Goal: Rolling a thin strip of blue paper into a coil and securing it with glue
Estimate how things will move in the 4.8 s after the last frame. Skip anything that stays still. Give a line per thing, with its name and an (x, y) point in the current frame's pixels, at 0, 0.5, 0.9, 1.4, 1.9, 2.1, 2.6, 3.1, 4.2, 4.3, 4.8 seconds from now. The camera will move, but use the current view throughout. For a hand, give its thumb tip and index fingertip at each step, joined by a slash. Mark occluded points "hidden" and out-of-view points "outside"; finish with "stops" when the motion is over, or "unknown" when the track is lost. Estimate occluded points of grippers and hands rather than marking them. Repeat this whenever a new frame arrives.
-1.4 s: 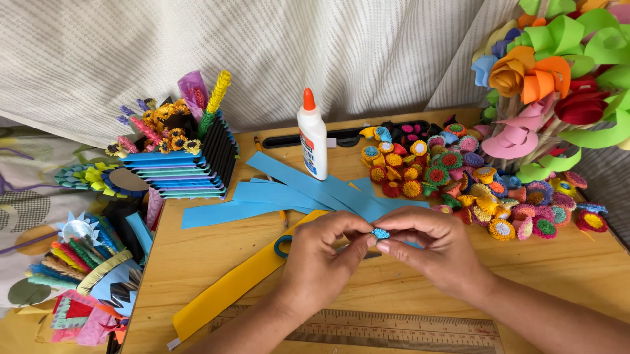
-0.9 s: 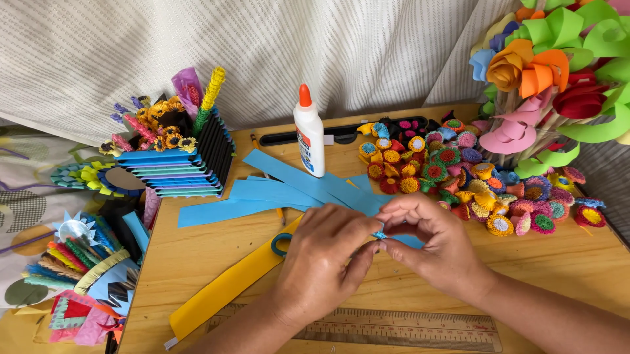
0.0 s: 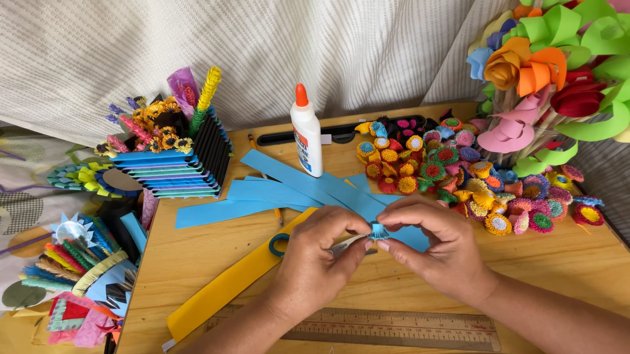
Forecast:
left hand: (368, 239)/(367, 237) (375, 241)/(371, 233) (374, 241)/(370, 240) (375, 243)/(368, 240) (371, 238)/(366, 238) (371, 236)/(368, 235) (373, 241)/(367, 233) (378, 246)/(370, 234) (369, 237)/(369, 232) stops

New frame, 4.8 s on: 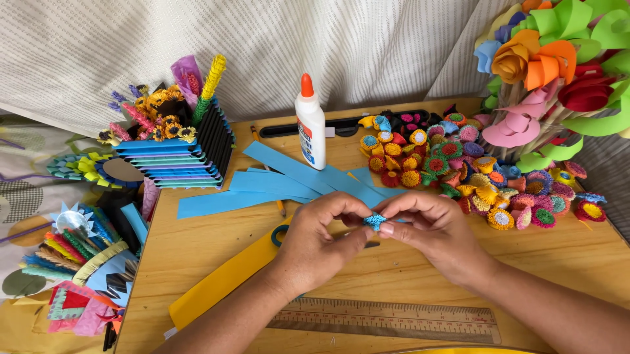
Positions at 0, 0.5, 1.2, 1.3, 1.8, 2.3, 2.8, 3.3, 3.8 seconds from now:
small blue fringed paper coil: (374, 221) (378, 221) (377, 218) (377, 217) (375, 218) (371, 219) (415, 169) (419, 158) (413, 155)
left hand: (372, 228)/(371, 221) (375, 229)/(377, 220) (371, 225)/(368, 218) (376, 228)/(371, 220) (369, 223)/(371, 219) (372, 226)/(370, 221) (327, 209)/(324, 201) (309, 200)/(306, 195) (338, 255)/(324, 245)
right hand: (383, 230)/(382, 220) (385, 229)/(382, 218) (381, 230)/(379, 211) (381, 229)/(376, 210) (377, 228)/(374, 216) (377, 224)/(375, 217) (423, 175)/(425, 164) (430, 155)/(428, 132) (389, 229)/(386, 221)

